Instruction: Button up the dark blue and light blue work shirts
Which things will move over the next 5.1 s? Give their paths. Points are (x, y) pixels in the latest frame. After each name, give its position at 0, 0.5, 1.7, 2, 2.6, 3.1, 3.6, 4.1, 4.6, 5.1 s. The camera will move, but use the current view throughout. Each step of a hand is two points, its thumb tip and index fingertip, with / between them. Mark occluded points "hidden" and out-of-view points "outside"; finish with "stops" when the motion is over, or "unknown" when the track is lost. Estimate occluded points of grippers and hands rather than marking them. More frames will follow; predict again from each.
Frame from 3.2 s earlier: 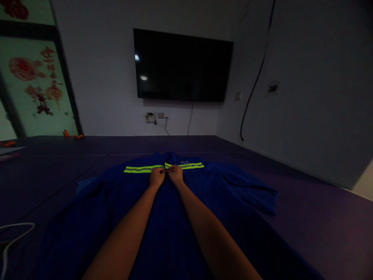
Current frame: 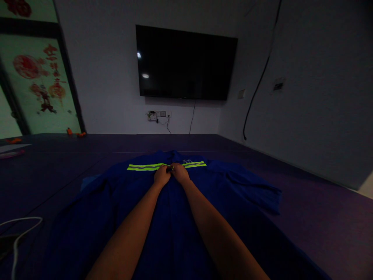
dark blue work shirt with reflective stripes: (172, 206) (172, 206) (171, 205) (171, 206) (171, 206) (173, 208) (173, 219) (172, 222) (170, 217) (172, 221)
left hand: (169, 172)/(170, 169) (169, 172)/(170, 169) (169, 171)/(169, 168) (169, 171)/(170, 168) (169, 171)/(169, 169) (177, 177)/(168, 181) (171, 186)/(170, 189) (167, 187)/(171, 186) (168, 185)/(171, 187) (169, 184)/(171, 186)
right hand: (173, 172)/(169, 168) (172, 171)/(172, 170) (172, 171)/(173, 169) (172, 171)/(173, 169) (174, 170)/(174, 168) (177, 171)/(175, 164) (175, 187)/(170, 180) (173, 190)/(170, 187) stops

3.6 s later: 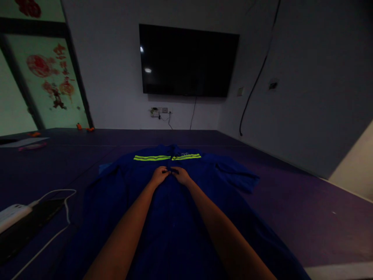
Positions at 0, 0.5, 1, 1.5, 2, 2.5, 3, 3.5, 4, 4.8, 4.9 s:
right hand: (173, 173)/(170, 168) (171, 175)/(169, 173) (170, 176)/(170, 174) (169, 175)/(171, 174) (171, 174)/(172, 175) (171, 173)/(172, 176) (171, 173)/(170, 174) stops

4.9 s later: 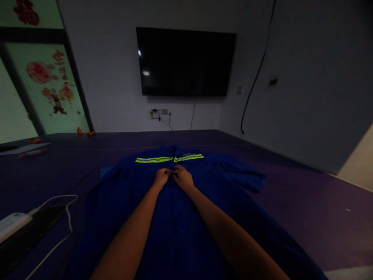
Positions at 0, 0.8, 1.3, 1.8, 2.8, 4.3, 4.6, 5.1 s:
left hand: (172, 171)/(172, 174) (172, 169)/(173, 174) (173, 168)/(172, 174) (173, 168)/(172, 175) (170, 166)/(172, 168) (175, 195)/(175, 197) (176, 192)/(175, 196) (176, 190)/(177, 194)
right hand: (173, 176)/(172, 175) (174, 174)/(173, 175) (174, 175)/(175, 175) (174, 175)/(175, 176) (175, 176)/(172, 174) (179, 196)/(176, 195) (179, 197)/(176, 193) (179, 197)/(178, 195)

